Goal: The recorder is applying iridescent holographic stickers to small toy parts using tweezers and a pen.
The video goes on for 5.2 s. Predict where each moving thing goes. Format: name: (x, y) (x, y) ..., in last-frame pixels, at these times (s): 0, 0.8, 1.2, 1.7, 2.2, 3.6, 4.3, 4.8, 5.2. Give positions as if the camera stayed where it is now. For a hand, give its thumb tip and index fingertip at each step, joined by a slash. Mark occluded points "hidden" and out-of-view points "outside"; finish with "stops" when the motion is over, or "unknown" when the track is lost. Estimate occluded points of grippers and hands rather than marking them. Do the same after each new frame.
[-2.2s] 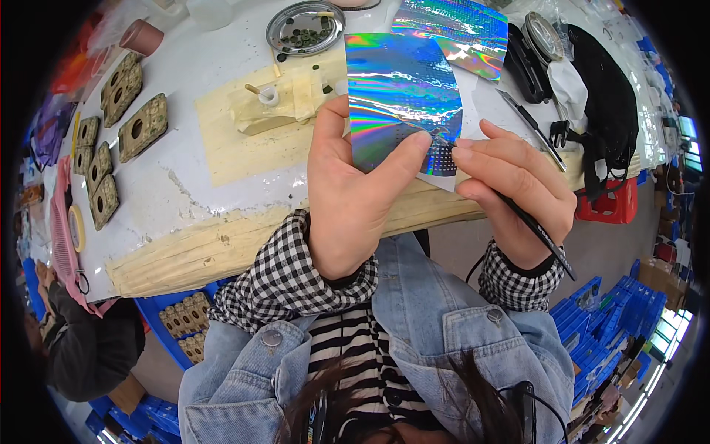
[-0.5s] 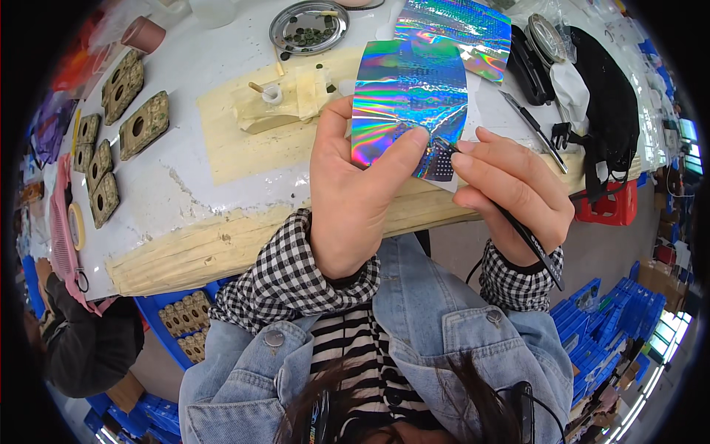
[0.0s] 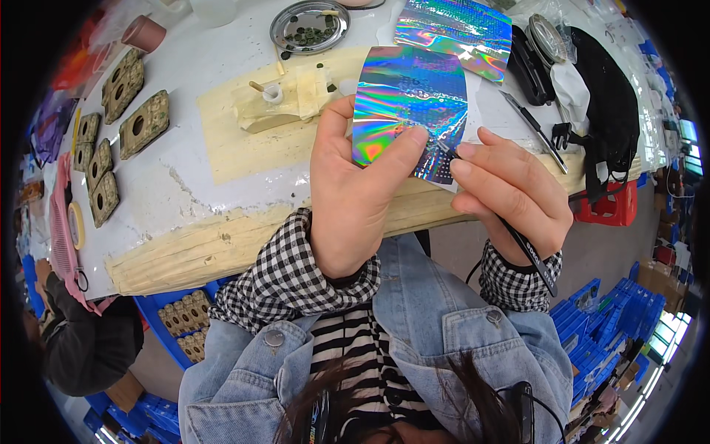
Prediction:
black tweezers: (503, 220) (521, 217) (520, 169) (517, 164) (522, 164) (505, 215) (515, 208) (511, 211) (506, 215)
right hand: (446, 200)/(456, 164) (470, 201)/(479, 165) (481, 148)/(487, 129) (477, 145)/(482, 127) (483, 144)/(490, 125) (450, 202)/(458, 159) (457, 203)/(464, 155) (460, 203)/(466, 156) (454, 203)/(460, 159)

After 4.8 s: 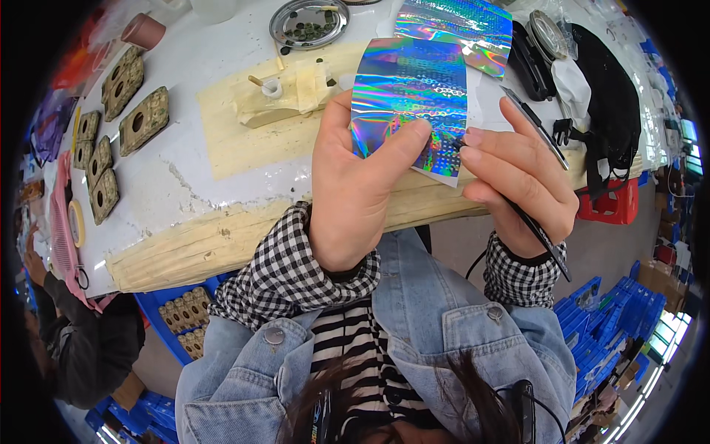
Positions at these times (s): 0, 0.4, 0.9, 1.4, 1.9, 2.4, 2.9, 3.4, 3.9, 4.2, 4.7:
black tweezers: (513, 205) (507, 209) (506, 209) (506, 210) (543, 201) (514, 177) (514, 178) (534, 202) (518, 209) (517, 214) (512, 212)
right hand: (461, 197)/(467, 150) (455, 197)/(460, 153) (454, 196)/(460, 154) (455, 197)/(458, 156) (494, 179)/(501, 147) (475, 154)/(476, 133) (477, 154)/(478, 131) (481, 187)/(496, 149) (465, 191)/(475, 155) (466, 195)/(474, 160) (463, 195)/(466, 160)

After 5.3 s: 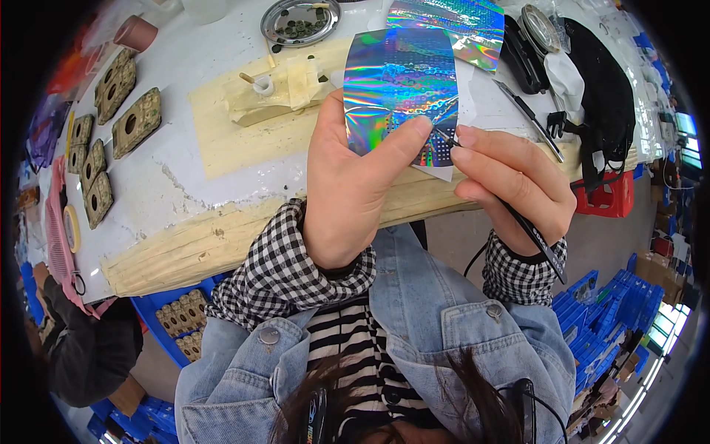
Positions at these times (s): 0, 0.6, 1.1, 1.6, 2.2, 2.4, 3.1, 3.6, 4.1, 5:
black tweezers: (506, 204) (500, 206) (496, 212) (496, 212) (524, 211) (525, 185) (510, 178) (540, 184) (504, 210) (501, 203)
left hand: (425, 123)/(402, 84) (423, 120)/(398, 83) (421, 117)/(399, 85) (422, 117)/(400, 86) (419, 116)/(398, 85) (414, 113)/(394, 83) (412, 116)/(392, 81) (420, 119)/(414, 90) stops
right hand: (453, 187)/(459, 151) (450, 183)/(456, 150) (447, 187)/(453, 155) (446, 185)/(454, 156) (470, 189)/(481, 156) (484, 161)/(488, 135) (472, 155)/(474, 134) (492, 161)/(502, 132) (452, 191)/(460, 150) (452, 182)/(455, 145)

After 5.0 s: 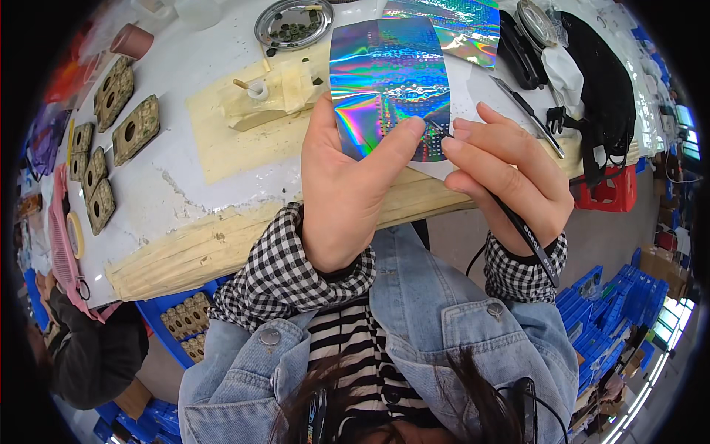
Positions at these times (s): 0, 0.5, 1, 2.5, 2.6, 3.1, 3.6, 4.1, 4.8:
black tweezers: (499, 202) (500, 201) (500, 201) (511, 190) (512, 186) (510, 189) (505, 198) (533, 180) (533, 128)

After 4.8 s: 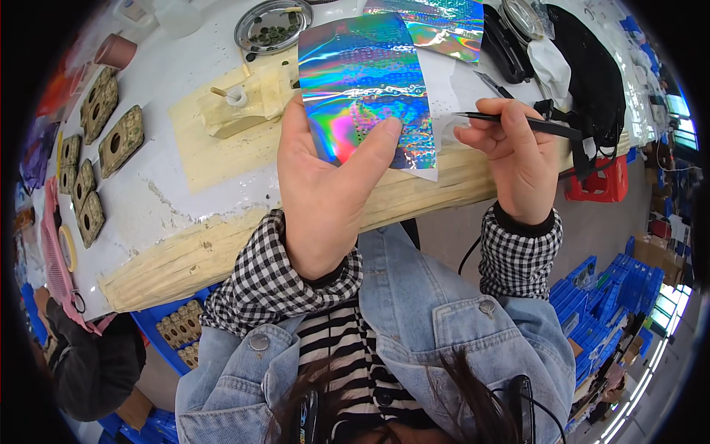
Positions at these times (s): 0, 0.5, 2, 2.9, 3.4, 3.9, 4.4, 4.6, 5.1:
holographic sticker sheet: (365, 89) (361, 89) (361, 90) (371, 89) (399, 101) (453, 68) (401, 142) stops
black tweezers: (519, 122) (494, 163) (489, 183) (506, 182) (514, 134) (558, 184) (498, 206) (499, 198) (505, 191)
left hand: (394, 123)/(359, 83) (390, 120)/(357, 82) (389, 119)/(356, 84) (406, 127)/(374, 82) (418, 138)/(388, 90) (387, 122)/(386, 80) (272, 102)/(386, 76) (281, 102)/(386, 74) (342, 118)/(383, 80)
right hand: (513, 111)/(481, 101) (453, 151)/(458, 122) (464, 156)/(462, 147) (479, 176)/(489, 119) (451, 95)/(480, 89) (485, 124)/(535, 155) (455, 183)/(471, 202) (450, 173)/(473, 190) (451, 166)/(473, 182)

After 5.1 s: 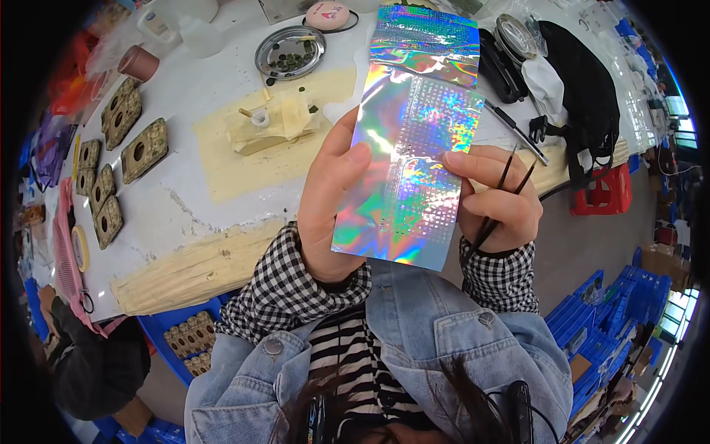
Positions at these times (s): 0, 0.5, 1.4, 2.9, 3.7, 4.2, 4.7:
holographic sticker sheet: (408, 164) (407, 164) (407, 161) (405, 163) (407, 162) (467, 116) (428, 116)
black tweezers: (499, 202) (502, 197) (500, 192) (499, 196) (498, 200) (554, 194) (523, 149)
left hand: (354, 140)/(389, 106) (361, 142)/(387, 102) (364, 150)/(383, 103) (371, 159)/(385, 102) (373, 161)/(385, 101) (372, 168)/(393, 82) (422, 161)/(394, 103)
right hand: (451, 182)/(469, 195) (451, 177)/(469, 193) (450, 179)/(469, 188) (451, 179)/(468, 189) (452, 180)/(470, 192) (496, 161)/(532, 169) (471, 126)/(497, 128)

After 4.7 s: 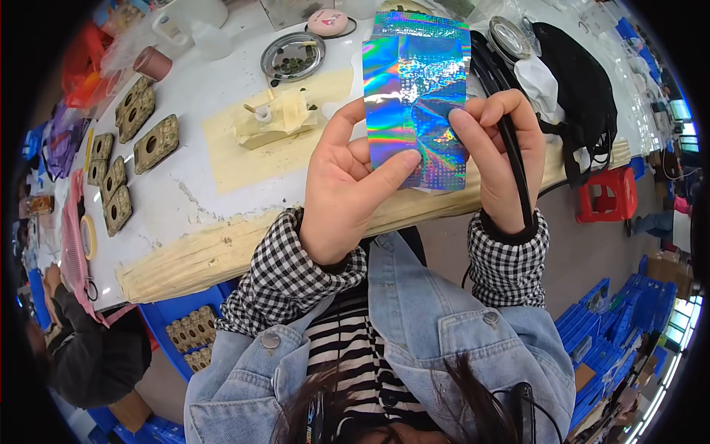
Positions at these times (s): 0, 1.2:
holographic sticker sheet: (416, 111) (398, 117)
black tweezers: (508, 139) (470, 198)
left hand: (410, 152)/(386, 101) (392, 142)/(369, 114)
right hand: (457, 118)/(483, 120) (420, 183)/(434, 147)

